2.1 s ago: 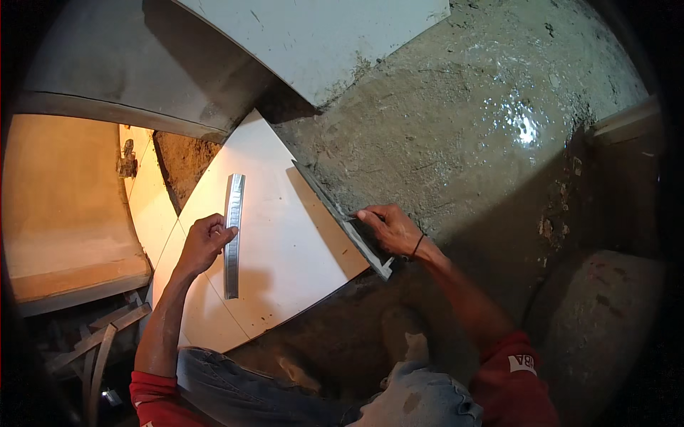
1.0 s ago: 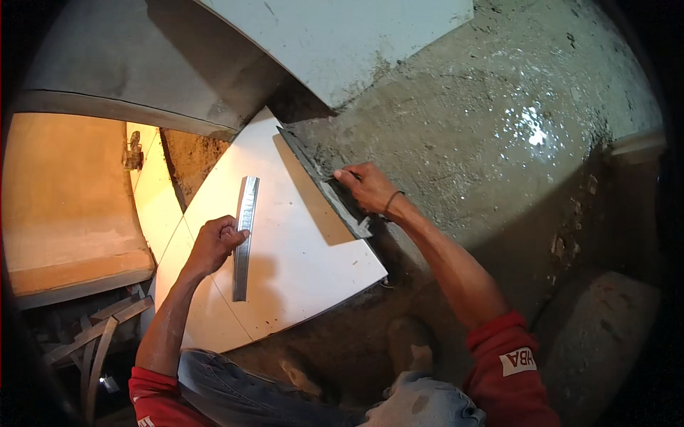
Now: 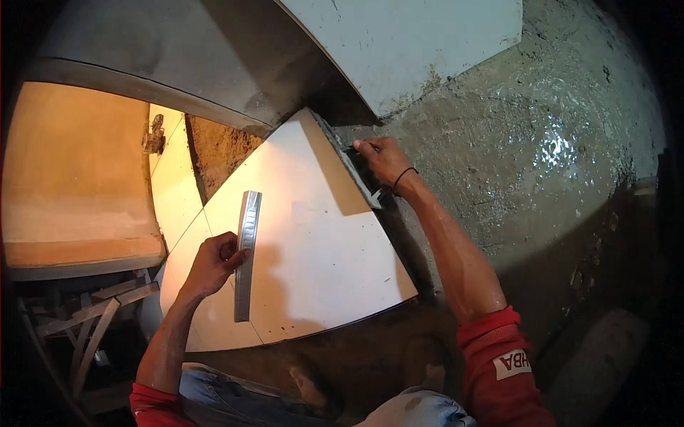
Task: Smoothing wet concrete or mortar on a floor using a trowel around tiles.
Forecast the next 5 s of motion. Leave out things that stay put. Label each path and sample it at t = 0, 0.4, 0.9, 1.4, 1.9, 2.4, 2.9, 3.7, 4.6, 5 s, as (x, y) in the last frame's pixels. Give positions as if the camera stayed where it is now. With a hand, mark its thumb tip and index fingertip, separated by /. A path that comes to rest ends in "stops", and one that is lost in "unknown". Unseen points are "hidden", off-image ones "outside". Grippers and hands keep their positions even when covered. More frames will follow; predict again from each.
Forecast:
long metal finishing trowel: (346, 160) (359, 172) (351, 161) (350, 161) (364, 167) (368, 178) (387, 217) (463, 327) (432, 314) (430, 257)
shiny metal channel bar: (246, 255) (241, 260) (234, 268) (223, 277) (227, 275) (237, 269) (240, 267) (263, 255) (273, 255) (273, 251)
left hand: (246, 254)/(243, 257) (241, 258)/(235, 263) (235, 267)/(231, 271) (225, 275)/(221, 278) (230, 274)/(226, 276) (237, 268)/(233, 271) (243, 267)/(228, 271) (267, 253)/(254, 256) (278, 252)/(267, 256) (280, 248)/(267, 254)
right hand: (356, 145)/(359, 156) (375, 152)/(377, 169) (359, 146)/(364, 158) (364, 140)/(366, 154) (377, 148)/(379, 162) (383, 167)/(387, 184) (394, 202)/(400, 216) (485, 333)/(472, 334) (454, 319)/(442, 317) (456, 264)/(441, 265)

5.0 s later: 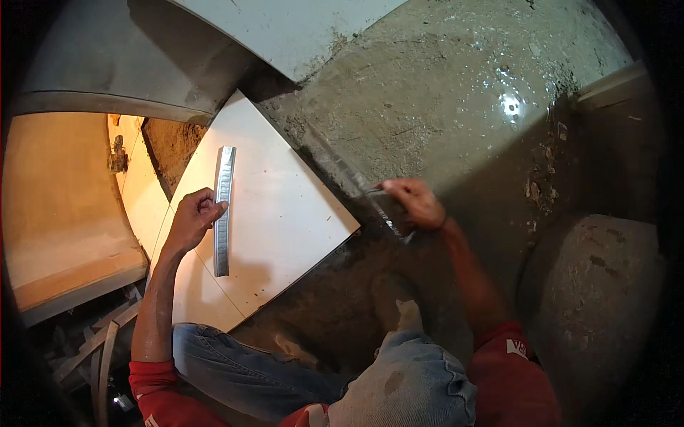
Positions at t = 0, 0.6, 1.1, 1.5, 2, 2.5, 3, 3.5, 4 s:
long metal finishing trowel: (363, 189) (484, 242) (402, 251) (376, 239) (332, 193) (449, 165) (376, 212) (312, 171) (415, 145)
shiny metal channel bar: (222, 210) (221, 211) (210, 221) (217, 216) (230, 204) (211, 216) (211, 213) (215, 210) (210, 214)
left hand: (227, 206)/(218, 214) (225, 207)/(214, 216) (213, 215)/(203, 224) (221, 211)/(213, 219) (235, 200)/(227, 207) (214, 209)/(206, 219) (215, 207)/(204, 217) (217, 206)/(210, 214) (214, 207)/(206, 217)
right hand: (390, 190)/(378, 196) (498, 260)/(496, 254) (423, 249)/(412, 254) (397, 237)/(387, 243) (348, 185)/(346, 196) (471, 169)/(460, 173) (398, 213)/(390, 222) (325, 163)/(330, 168) (430, 146)/(424, 155)

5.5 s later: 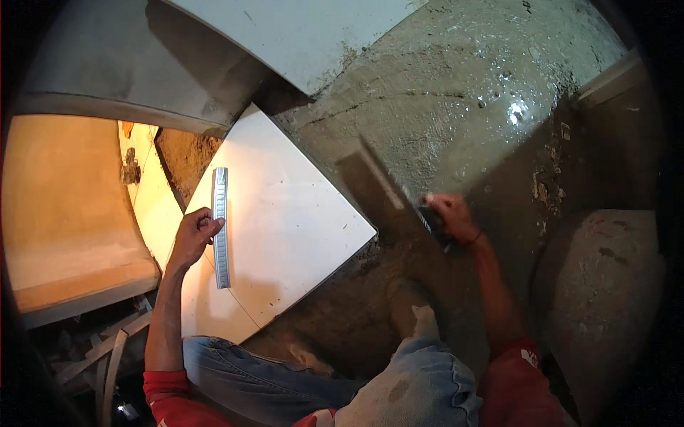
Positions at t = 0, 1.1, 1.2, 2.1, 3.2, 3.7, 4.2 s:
long metal finishing trowel: (406, 197) (326, 179) (318, 169) (304, 152) (349, 183) (305, 154) (294, 137)
shiny metal channel bar: (220, 227) (229, 233) (229, 233) (220, 244) stops
left hand: (224, 220)/(217, 229) (231, 228)/(227, 234) (231, 229)/(226, 234) (222, 242)/(215, 249) (224, 239)/(218, 245) (220, 246)/(212, 253) (221, 244)/(212, 252)
right hand: (429, 197)/(420, 204) (336, 167)/(337, 179) (328, 159)/(329, 171) (314, 143)/(318, 157) (364, 170)/(370, 189) (314, 143)/(327, 159) (298, 118)/(309, 135)

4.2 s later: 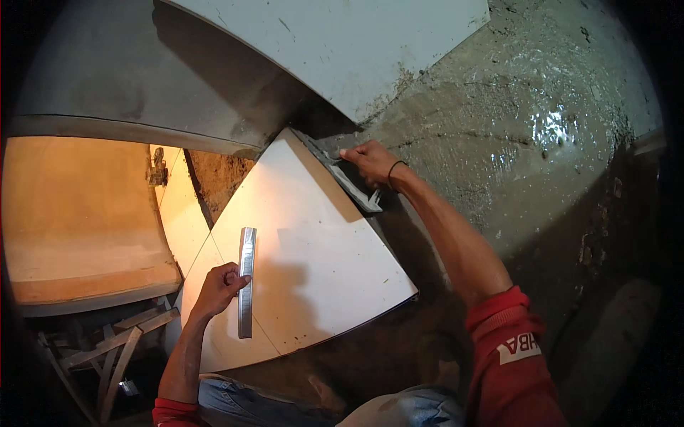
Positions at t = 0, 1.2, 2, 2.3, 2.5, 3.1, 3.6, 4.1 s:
long metal finishing trowel: (337, 171) (399, 243) (397, 198) (522, 181) (475, 198) (428, 189) (340, 162) (493, 116)
shiny metal channel bar: (247, 283) (237, 289) (243, 292) (235, 298) (251, 295) (245, 298) (248, 292) (249, 289)
left hand: (249, 280)/(239, 287) (240, 283)/(234, 289) (245, 289)/(236, 295) (238, 298)/(227, 299) (254, 295)/(242, 296) (247, 297)/(239, 299) (250, 291)/(238, 294) (251, 289)/(242, 290)
right hand: (343, 150)/(354, 170) (415, 226)/(411, 241) (424, 197)/(419, 206) (532, 185)/(521, 188) (496, 197)/(486, 203) (447, 187)/(439, 196) (359, 157)/(349, 164) (501, 110)/(503, 109)

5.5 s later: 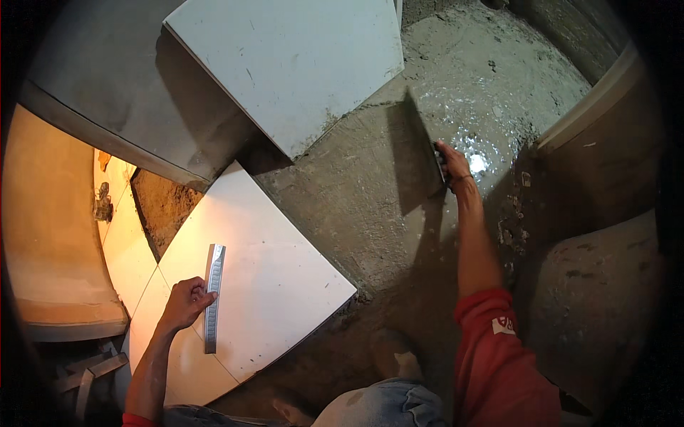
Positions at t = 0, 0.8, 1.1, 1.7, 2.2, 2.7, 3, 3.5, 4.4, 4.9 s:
long metal finishing trowel: (427, 141) (455, 144) (452, 143) (483, 180) (471, 254) (429, 366) (381, 334) (348, 346) (303, 358) (303, 343)
shiny metal channel bar: (213, 298) (209, 299) (210, 298) (219, 263) (279, 201) (300, 225) (269, 233) (242, 347) (252, 316) (271, 303)
left hand: (215, 297)/(206, 301) (213, 297)/(204, 301) (212, 296)/(204, 300) (219, 266)/(203, 264) (285, 192)/(275, 193) (311, 226)/(293, 211) (280, 239)/(262, 221) (248, 355)/(239, 338) (256, 320)/(246, 304) (279, 313)/(267, 294)
right hand: (436, 142)/(432, 147) (466, 146)/(454, 148) (474, 137)/(467, 138) (494, 195)/(491, 195) (506, 298)/(535, 279) (440, 379)/(454, 362) (392, 351)/(386, 336) (364, 321)/(371, 307) (316, 360)/(321, 347) (304, 357)/(312, 344)

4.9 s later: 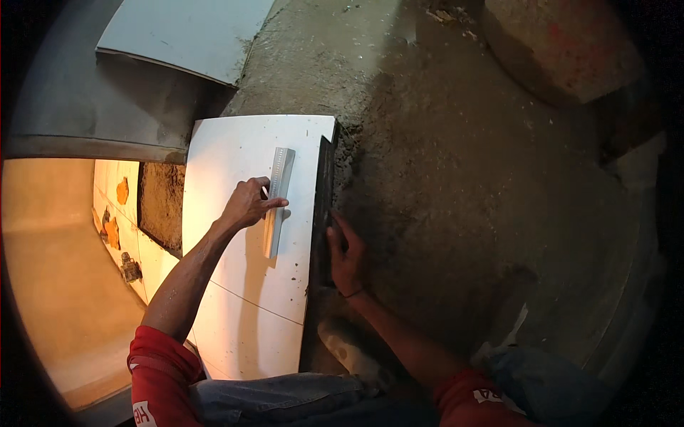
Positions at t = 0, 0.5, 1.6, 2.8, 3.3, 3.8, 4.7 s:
long metal finishing trowel: (323, 213) (320, 199) (355, 234) (368, 170) (411, 165) (421, 185) (336, 219)
right hand: (333, 228)/(335, 212) (327, 214)/(327, 202) (364, 234)/(361, 226) (379, 167)/(378, 169) (415, 167)/(414, 168) (431, 185)/(429, 183) (342, 217)/(341, 205)

